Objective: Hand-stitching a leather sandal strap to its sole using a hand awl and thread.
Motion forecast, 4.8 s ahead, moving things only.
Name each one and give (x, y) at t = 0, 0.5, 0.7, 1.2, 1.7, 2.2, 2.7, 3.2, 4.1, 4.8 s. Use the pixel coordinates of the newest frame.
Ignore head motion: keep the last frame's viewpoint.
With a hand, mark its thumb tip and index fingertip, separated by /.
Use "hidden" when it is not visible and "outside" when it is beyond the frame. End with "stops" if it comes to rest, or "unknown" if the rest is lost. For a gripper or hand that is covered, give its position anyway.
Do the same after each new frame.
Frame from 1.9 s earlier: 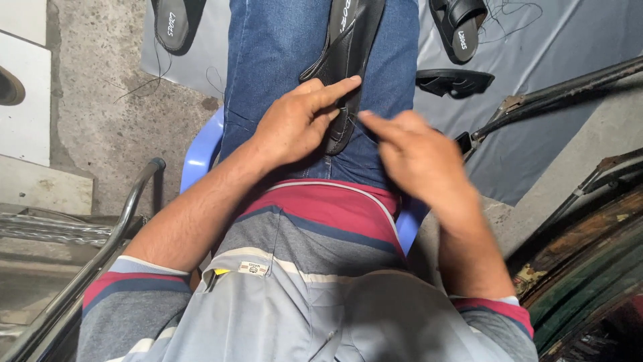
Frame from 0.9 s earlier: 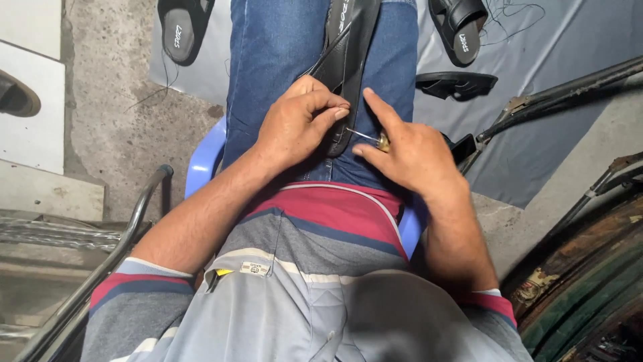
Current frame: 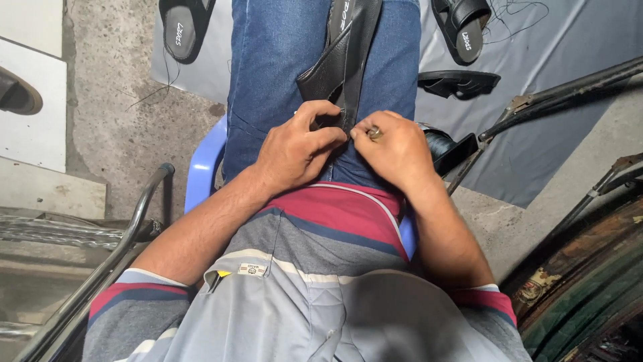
brass-handled stitching awl: (373, 133) (597, 129) (397, 130) (494, 103) (386, 112) (385, 115) (396, 112) (351, 112) hidden hidden
dark stitching thread: (345, 96) (348, 117) (329, 110) (327, 112) (335, 111) (343, 111) (338, 109) (339, 111) hidden (322, 108)
left hand: (335, 143)/(341, 140) (319, 138)/(322, 127) (313, 128)/(307, 114) (306, 130)/(303, 127) (319, 117)/(344, 115) (318, 119)/(333, 109) (313, 113)/(317, 91) (332, 119)/(327, 110) (341, 120)/(336, 116) (277, 91)/(270, 94)
right hand: (356, 132)/(359, 129) outside/(626, 107) (368, 124)/(378, 92) (450, 89)/(461, 64) (365, 107)/(366, 102) (360, 108)/(357, 103) (371, 118)/(369, 96) (372, 123)/(357, 112) (368, 123)/(358, 119) (355, 123)/(356, 112)

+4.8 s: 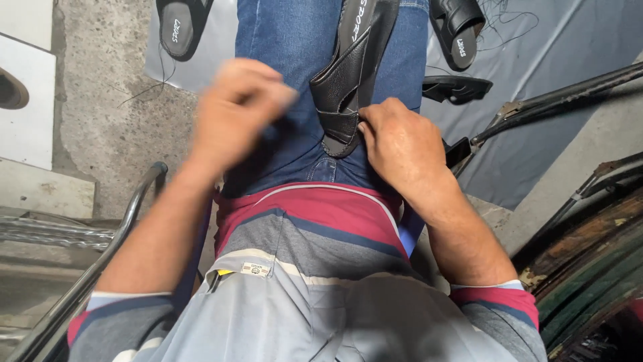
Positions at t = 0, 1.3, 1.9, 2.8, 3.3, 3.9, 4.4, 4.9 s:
brass-handled stitching awl: hidden (354, 112) (355, 114) (360, 119) (406, 125) (405, 112) (385, 124) outside
dark stitching thread: (334, 113) (348, 110) (343, 117) (370, 115) (384, 115) (365, 109) (357, 116) (366, 116)
left hand: (290, 94)/(283, 97) (341, 112)/(344, 104) (323, 148)/(330, 141) (339, 123)/(363, 108) (367, 127)/(378, 108) (352, 139)/(354, 133) (346, 134)/(350, 124) (306, 139)/(305, 130)
right hand: (364, 127)/(364, 117) (363, 132)/(361, 115) (365, 131)/(361, 115) (367, 137)/(359, 120) (415, 131)/(398, 101) (386, 104)/(389, 92) (369, 126)/(368, 121) outside/(626, 118)

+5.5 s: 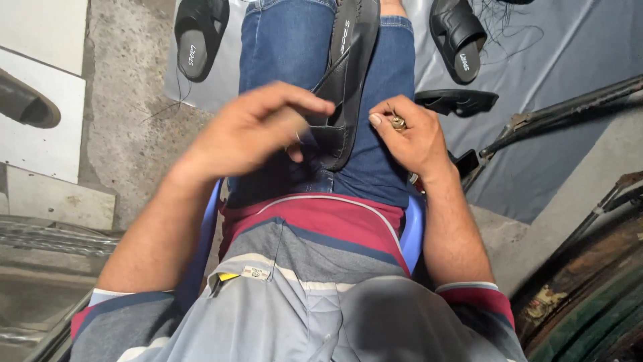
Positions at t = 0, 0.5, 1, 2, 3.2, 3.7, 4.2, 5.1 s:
brass-handled stitching awl: (398, 122) (397, 126) (452, 155) (350, 123) (348, 121) stops
left hand: (304, 123)/(325, 104) (318, 123)/(336, 111) (196, 109)/(184, 120) (349, 144)/(326, 132) (350, 141)/(341, 106) (351, 136)/(340, 106) (298, 137)/(310, 126) (325, 122)/(325, 107)
right hand: (372, 114)/(372, 112) (372, 114)/(369, 111) (424, 157)/(427, 137) (378, 123)/(354, 119) (369, 121)/(350, 118) (362, 132)/(351, 117) stops

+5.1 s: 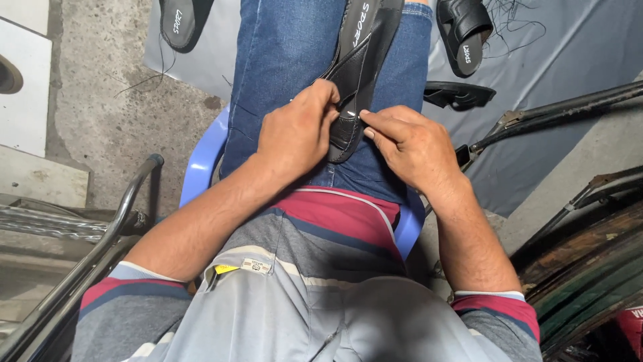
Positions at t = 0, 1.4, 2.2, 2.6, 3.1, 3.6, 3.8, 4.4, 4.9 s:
black leather sandal: (358, 70) (356, 71) (358, 70) (358, 78) (364, 83) (388, 93) (367, 84) (362, 78) (353, 81)
brass-handled stitching awl: (356, 115) hidden (393, 139) (398, 145) (567, 132) (400, 121) (401, 124) (405, 131) (382, 125)
dark stitching thread: (347, 115) (376, 112) (358, 125) (356, 132) (366, 137) (367, 137) (361, 136) (361, 132) (235, 84)
left hand: (334, 117)/(335, 101) (336, 116)/(359, 100) (347, 135)/(352, 129) (346, 148)/(349, 145) (346, 152)/(351, 140) (304, 188)/(316, 191) (346, 164)/(348, 115) (345, 148)/(355, 106) (60, 82)/(60, 70)
right hand: (369, 128)/(360, 117) (435, 126)/(417, 100) (365, 132)/(368, 133) (367, 152)/(366, 146) (476, 134)/(480, 108) (377, 116)/(378, 111) (379, 117)/(379, 114) (377, 128)/(379, 128) (405, 135)/(392, 110)

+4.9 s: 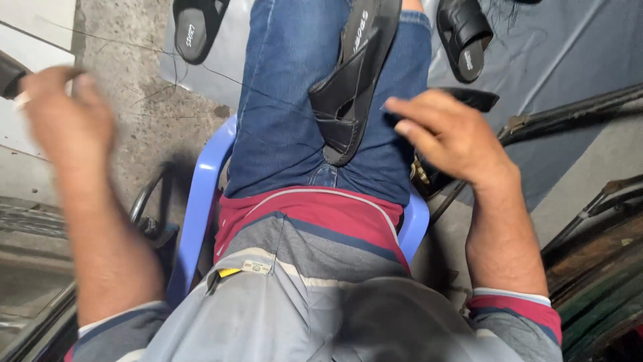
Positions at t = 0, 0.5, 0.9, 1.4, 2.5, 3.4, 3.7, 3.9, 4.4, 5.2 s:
black leather sandal: (352, 76) (360, 66) (357, 70) (363, 69) (357, 69) (361, 67) (363, 64) (360, 66) (353, 72) (350, 73)
brass-handled stitching awl: (381, 120) (360, 116) (360, 114) hidden (356, 114) (356, 113) (388, 121) (411, 126) (398, 117) (600, 59)
dark stitching thread: (241, 83) (243, 102) (243, 102) hidden (251, 113) (254, 125) (323, 116) (370, 109) (344, 119) (389, 99)
left hand: (82, 82)/(82, 71) (348, 124)/(338, 111) (351, 128)/(350, 122) (357, 124)/(355, 123) (343, 130)/(345, 127) (341, 117)/(346, 99) (347, 119)/(356, 103) (349, 110)/(352, 103) (322, 133)/(328, 117) (319, 138)/(313, 142)
right hand: (403, 128)/(390, 104) (381, 121)/(367, 115) (384, 121)/(368, 115) (384, 128)/(369, 119) (376, 121)/(364, 114) (368, 121)/(361, 114) (380, 133)/(366, 118) (416, 131)/(392, 110) (367, 118)/(368, 119) (591, 45)/(642, 8)

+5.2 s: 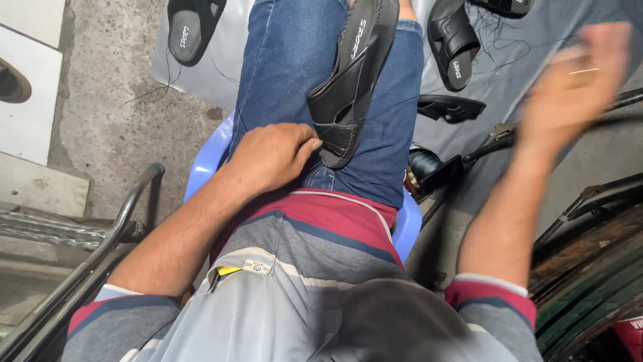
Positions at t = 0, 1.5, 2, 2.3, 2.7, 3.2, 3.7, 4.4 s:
black leather sandal: (350, 80) (356, 83) (357, 77) (360, 76) (361, 75) (361, 75) (359, 74) (354, 79)
brass-handled stitching awl: (581, 73) hidden (359, 115) (359, 115) (358, 115) (358, 115) (358, 115) hidden
dark stitching thread: (387, 107) (277, 135) (260, 114) (251, 102) (251, 102) (251, 102) (251, 102) (335, 125)
left hand: (318, 143)/(311, 147) (172, 30)/(162, 34) (341, 124)/(341, 111) (348, 122)/(342, 115) (350, 125)/(347, 123) (356, 126)/(356, 123) (352, 127)/(353, 124) (311, 140)/(308, 139)
right hand: (572, 61)/(618, 29) (445, 105)/(438, 69) (383, 124)/(367, 113) (383, 122)/(366, 114) (385, 122)/(366, 114) (383, 131)/(367, 118) (382, 119)/(366, 114) (375, 123)/(362, 116)

